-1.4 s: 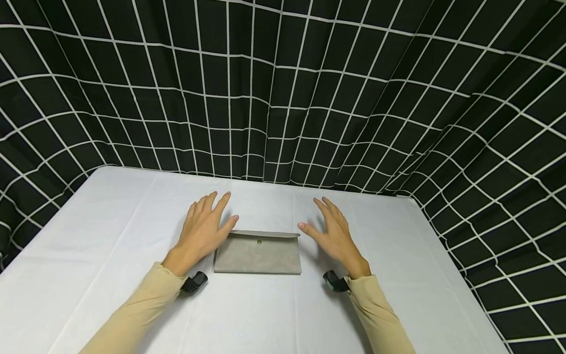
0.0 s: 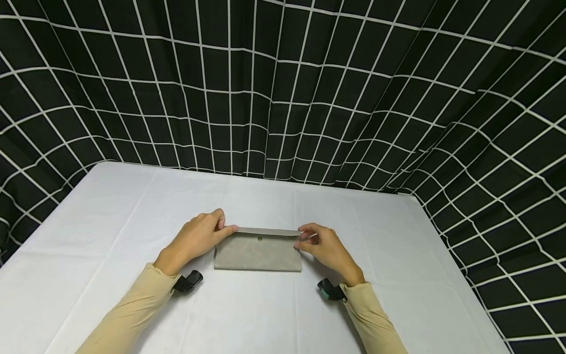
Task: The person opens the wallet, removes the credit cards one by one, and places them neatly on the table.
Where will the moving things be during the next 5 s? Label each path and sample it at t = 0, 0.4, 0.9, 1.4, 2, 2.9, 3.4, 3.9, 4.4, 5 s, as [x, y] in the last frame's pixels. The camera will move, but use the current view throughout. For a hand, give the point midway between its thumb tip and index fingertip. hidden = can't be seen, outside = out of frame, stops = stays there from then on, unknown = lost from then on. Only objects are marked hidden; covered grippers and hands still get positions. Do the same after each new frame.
grey leather wallet: [258, 249] [258, 248] [258, 245] [259, 244] [260, 245] [258, 266] stops
left hand: [233, 230] [230, 222] [230, 221] [227, 226] [231, 229] [234, 233] [231, 245] [227, 254] [224, 271] [223, 272]
right hand: [302, 237] [303, 238] [304, 239] [307, 237] [313, 251] [305, 266] [298, 265] [292, 255] [285, 249] [274, 250]

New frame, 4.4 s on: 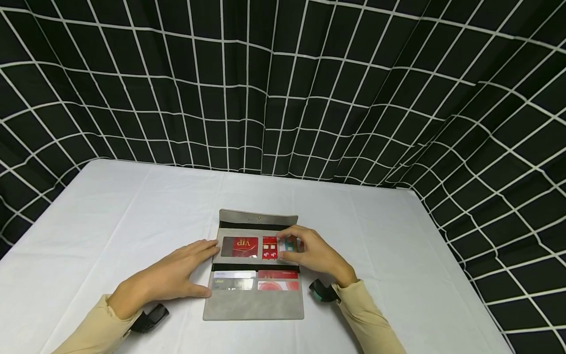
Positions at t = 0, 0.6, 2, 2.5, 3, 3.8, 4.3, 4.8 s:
red VIP card: [246, 247] [246, 247] [247, 246] [247, 245] [247, 245] [253, 246] [255, 245] [261, 245]
right hand: [283, 247] [272, 247] [270, 250] [270, 250] [271, 249] [278, 250] stops

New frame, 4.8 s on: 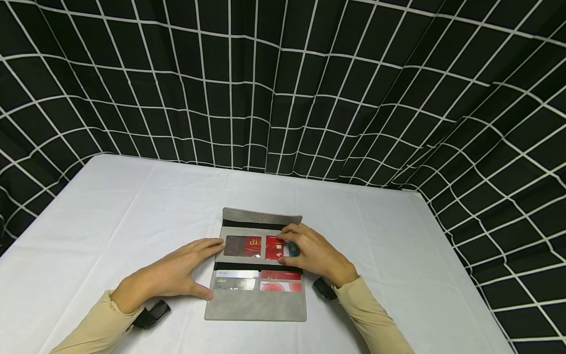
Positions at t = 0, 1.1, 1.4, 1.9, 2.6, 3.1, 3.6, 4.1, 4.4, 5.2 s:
red VIP card: [265, 247] [272, 247] [274, 247] [280, 248] [283, 248] [298, 242] [321, 234] [333, 232] [339, 230] [341, 223]
right hand: [283, 250] [287, 246] [288, 244] [294, 244] [294, 244] [309, 237] [332, 230] [345, 226] [351, 224] [354, 218]

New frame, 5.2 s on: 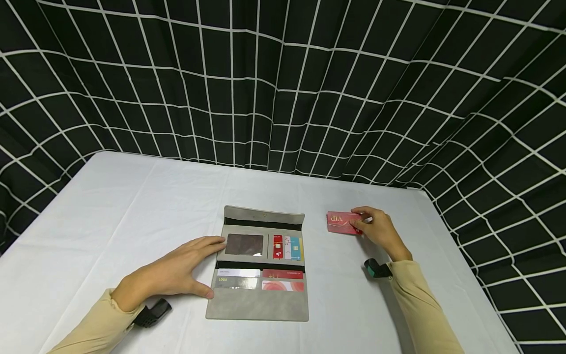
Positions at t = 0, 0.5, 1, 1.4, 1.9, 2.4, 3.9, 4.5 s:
right hand: [358, 217] [356, 218] [358, 218] [353, 218] [338, 223] [322, 229] [299, 252] [300, 253]

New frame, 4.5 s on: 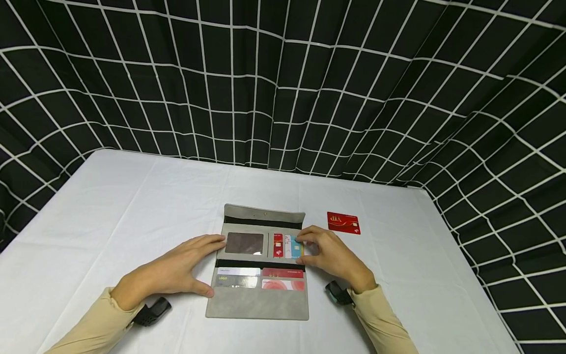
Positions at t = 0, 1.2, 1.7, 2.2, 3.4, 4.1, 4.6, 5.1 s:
light blue VIP card: [295, 247] [298, 247] [298, 248] [301, 248] [306, 249] [312, 248] [326, 240] [345, 230]
right hand: [300, 252] [305, 253] [308, 256] [312, 251] [315, 248] [325, 245] [339, 236] [358, 225]

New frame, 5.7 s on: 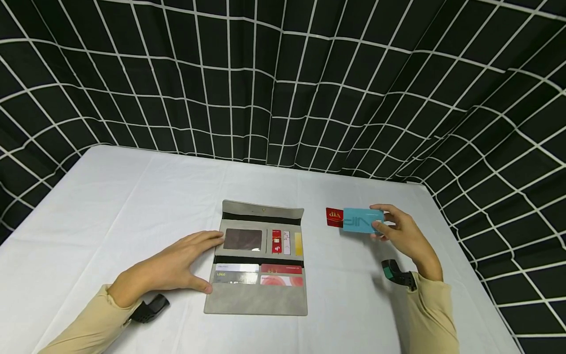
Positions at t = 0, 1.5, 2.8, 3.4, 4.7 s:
light blue VIP card: [363, 220] [384, 223] [382, 223] stops
right hand: [378, 214] [400, 220] [399, 224] [396, 219] [361, 214]

